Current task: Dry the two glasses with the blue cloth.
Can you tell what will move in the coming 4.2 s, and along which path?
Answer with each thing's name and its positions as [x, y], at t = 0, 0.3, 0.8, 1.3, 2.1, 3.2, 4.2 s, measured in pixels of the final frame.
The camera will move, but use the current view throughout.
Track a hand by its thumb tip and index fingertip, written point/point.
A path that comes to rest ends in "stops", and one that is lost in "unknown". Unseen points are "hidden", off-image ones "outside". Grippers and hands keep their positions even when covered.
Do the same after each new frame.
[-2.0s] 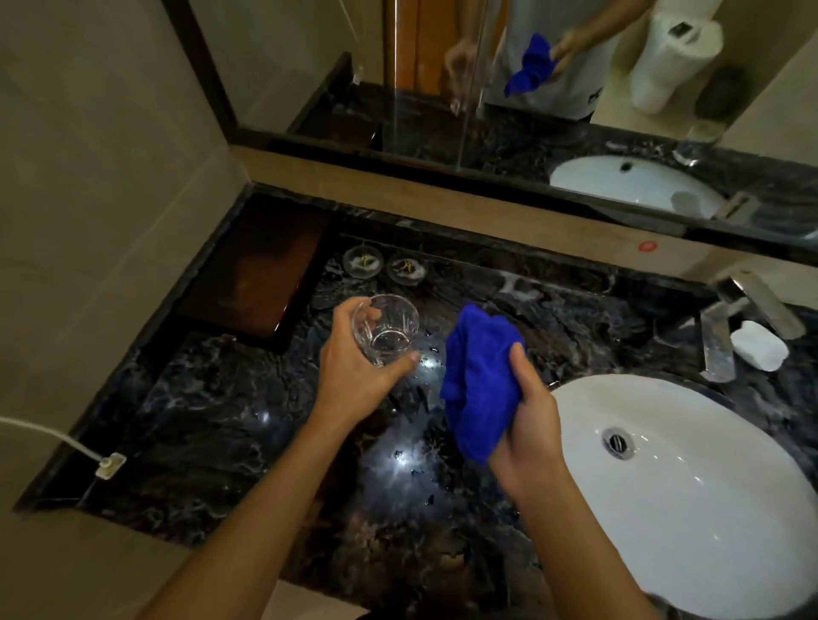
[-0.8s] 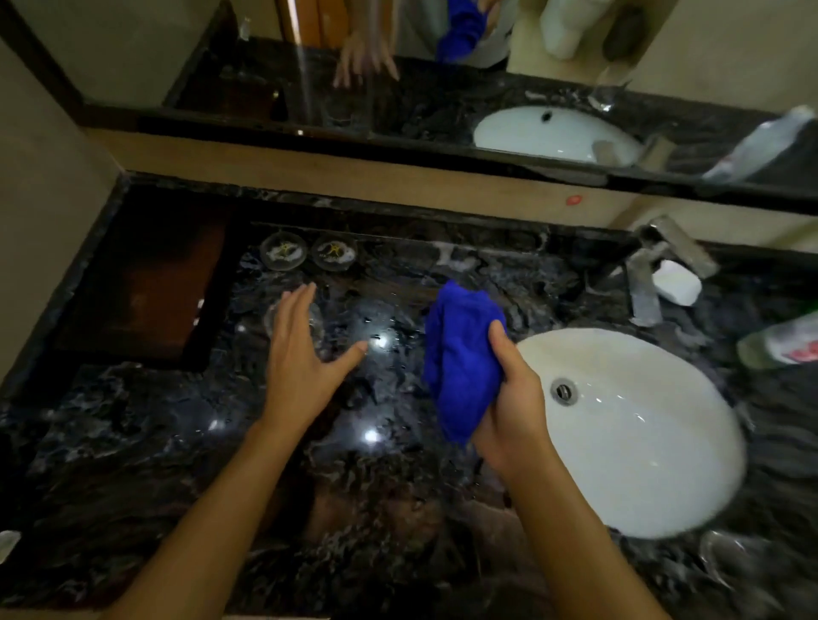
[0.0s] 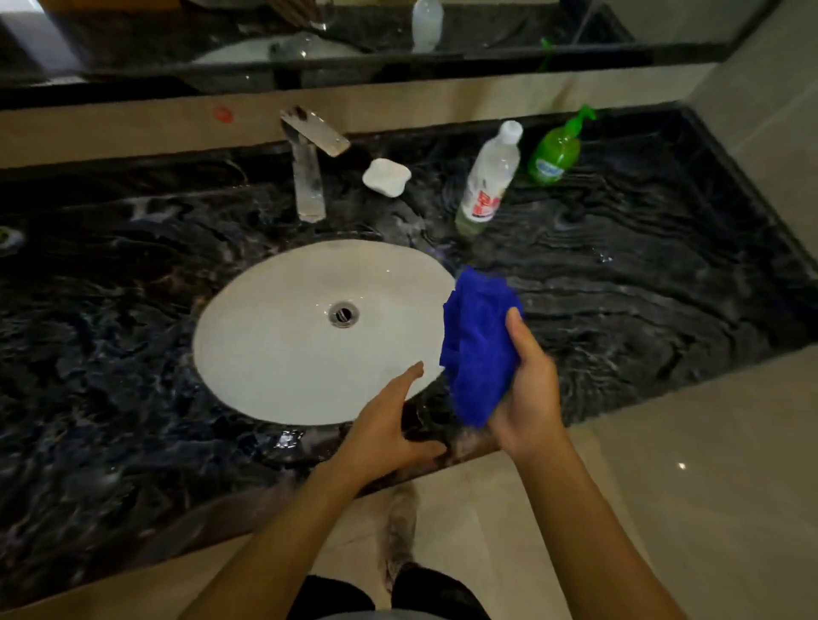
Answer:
smooth clear drinking glass: [424, 417] [449, 405] [344, 351] [75, 342] outside outside outside
blue cloth: [479, 345] [526, 367] [443, 341] [89, 321] outside outside outside
left hand: [449, 446]/[422, 363] [473, 435]/[451, 381] [364, 340]/[337, 315] outside/[98, 285] outside outside outside/[44, 318]
right hand: [508, 316]/[474, 309] [552, 338]/[519, 328] [477, 313]/[437, 305] [63, 274]/[57, 287] outside outside outside

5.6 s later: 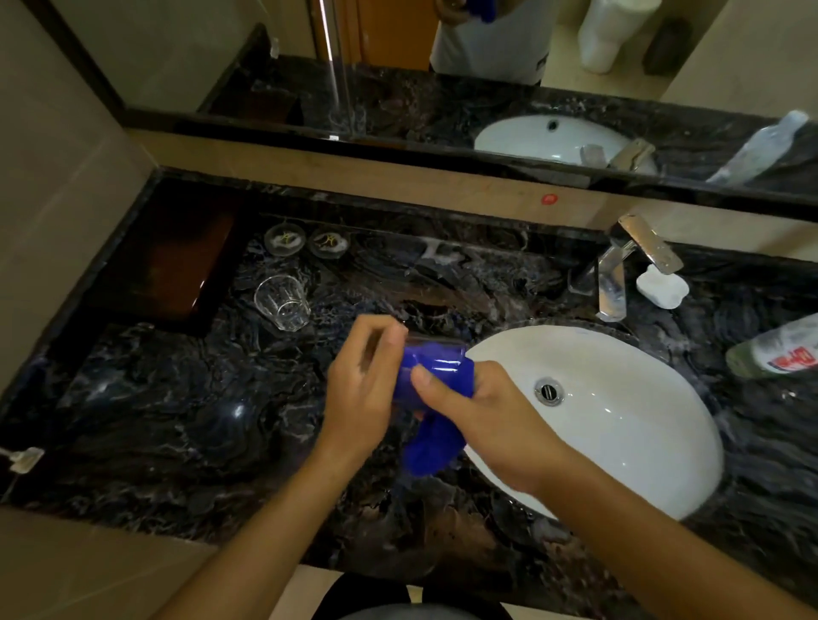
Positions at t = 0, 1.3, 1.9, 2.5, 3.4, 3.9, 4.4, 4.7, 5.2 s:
smooth clear drinking glass: [419, 368] [433, 393] [415, 382] [426, 396] [401, 400] [397, 401] [397, 425] [379, 351] [376, 356]
blue cloth: [435, 403] [451, 432] [442, 424] [444, 351] [441, 385] [431, 382] [387, 361] [414, 342] [407, 336]
left hand: [393, 329]/[406, 341] [420, 368]/[425, 364] [400, 360]/[409, 352] [411, 350]/[435, 331] [436, 403]/[424, 371] [433, 400]/[424, 371] [424, 409]/[422, 401] [376, 316]/[400, 322] [367, 306]/[386, 314]
right hand: [412, 378]/[395, 384] [424, 405]/[408, 404] [443, 387]/[420, 379] [464, 355]/[451, 305] [446, 344]/[438, 399] [433, 346]/[460, 408] [389, 342]/[387, 377] [435, 313]/[395, 332] [425, 308]/[392, 309]

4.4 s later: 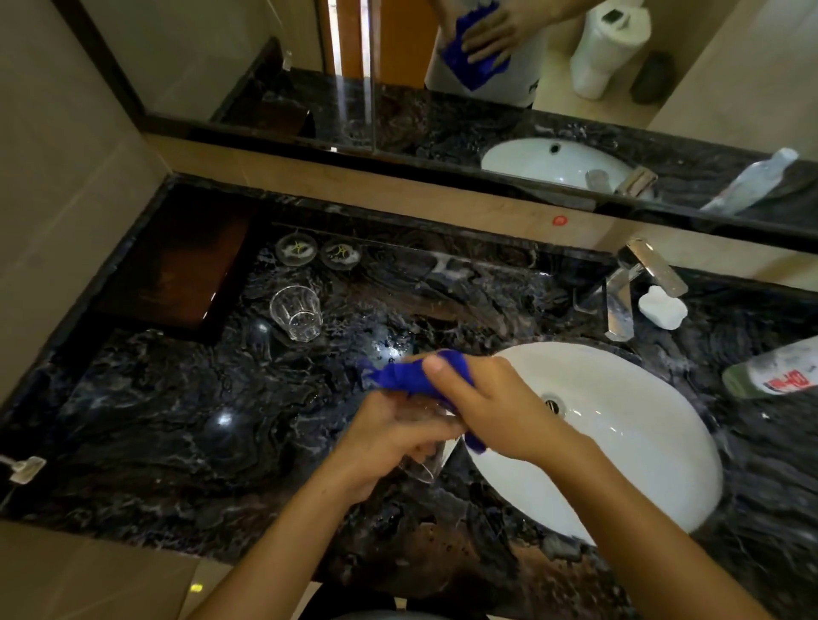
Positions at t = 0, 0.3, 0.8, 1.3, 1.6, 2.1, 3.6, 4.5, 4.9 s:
smooth clear drinking glass: [428, 441] [409, 366] [408, 370] [451, 374] [476, 395] [515, 419] [363, 358] [343, 391] [319, 407]
blue cloth: [422, 377] [448, 359] [441, 352] [481, 349] [489, 372] [518, 381] [388, 344] [384, 358] [348, 367]
left hand: [458, 426]/[450, 417] [413, 333]/[429, 338] [401, 322]/[414, 330] [411, 327]/[443, 333] [452, 336]/[456, 345] [476, 361]/[490, 357] [354, 388]/[332, 335] [375, 413]/[346, 368] [362, 424]/[301, 350]
right hand: [426, 359]/[419, 392] [472, 331]/[427, 349] [461, 326]/[423, 326] [494, 332]/[463, 314] [502, 347]/[461, 359] [531, 374]/[488, 364] [385, 348]/[383, 329] [396, 346]/[386, 333] [368, 336]/[354, 326]

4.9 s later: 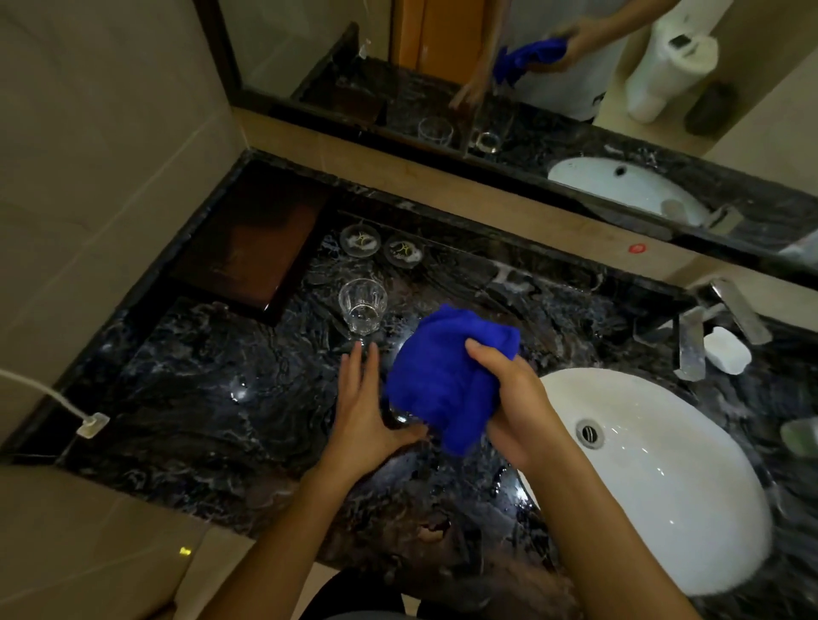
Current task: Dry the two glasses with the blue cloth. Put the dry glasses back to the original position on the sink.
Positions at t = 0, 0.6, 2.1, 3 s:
faceted clear drinking glass: [363, 307] [363, 307] [365, 304] [362, 216]
smooth clear drinking glass: [401, 414] [401, 414] [414, 394] [414, 227]
blue cloth: [447, 375] [246, 433] [231, 405] hidden
left hand: [430, 429]/[373, 346] [233, 412]/[241, 398] [388, 321]/[356, 284] [382, 233]/[355, 197]
right hand: [466, 345]/[449, 333] [276, 423]/[280, 396] [377, 404]/[422, 366] [390, 239]/[424, 215]

